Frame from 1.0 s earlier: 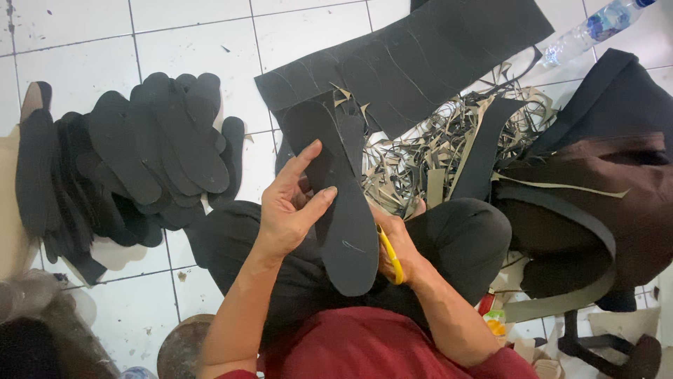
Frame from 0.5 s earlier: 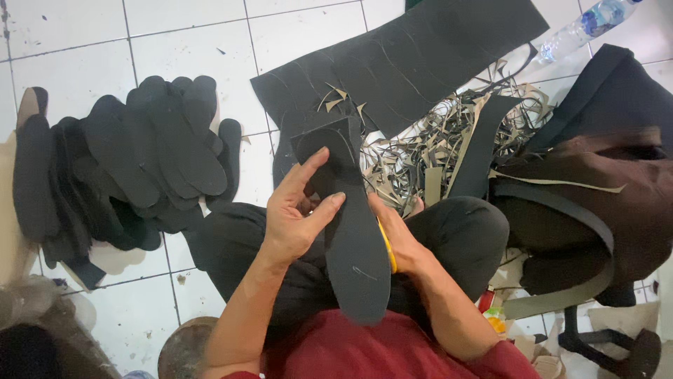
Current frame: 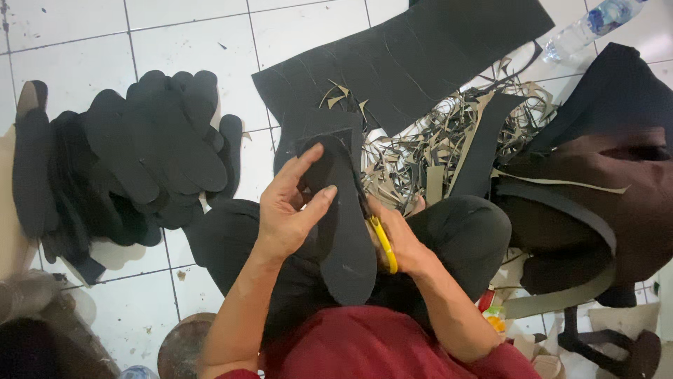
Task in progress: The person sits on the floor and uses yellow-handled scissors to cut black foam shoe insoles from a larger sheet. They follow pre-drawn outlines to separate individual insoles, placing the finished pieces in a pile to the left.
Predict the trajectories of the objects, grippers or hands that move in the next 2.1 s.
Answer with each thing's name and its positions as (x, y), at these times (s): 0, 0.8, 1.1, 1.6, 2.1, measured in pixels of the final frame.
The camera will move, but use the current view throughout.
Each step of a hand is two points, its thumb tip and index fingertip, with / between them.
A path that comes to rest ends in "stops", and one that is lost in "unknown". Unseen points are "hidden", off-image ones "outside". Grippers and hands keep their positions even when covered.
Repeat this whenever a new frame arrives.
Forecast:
black foam insole: (341, 219) (327, 244) (315, 247) (293, 253) (279, 257)
yellow-handled scissors: (374, 223) (386, 219) (389, 218) (397, 220) (404, 224)
left hand: (329, 192)/(317, 151) (328, 212)/(326, 171) (322, 214)/(326, 174) (311, 216)/(323, 179) (300, 225)/(320, 190)
right hand: (353, 220)/(350, 211) (375, 217)/(371, 219) (378, 218)/(379, 219) (384, 222)/(389, 227) (395, 228)/(408, 232)

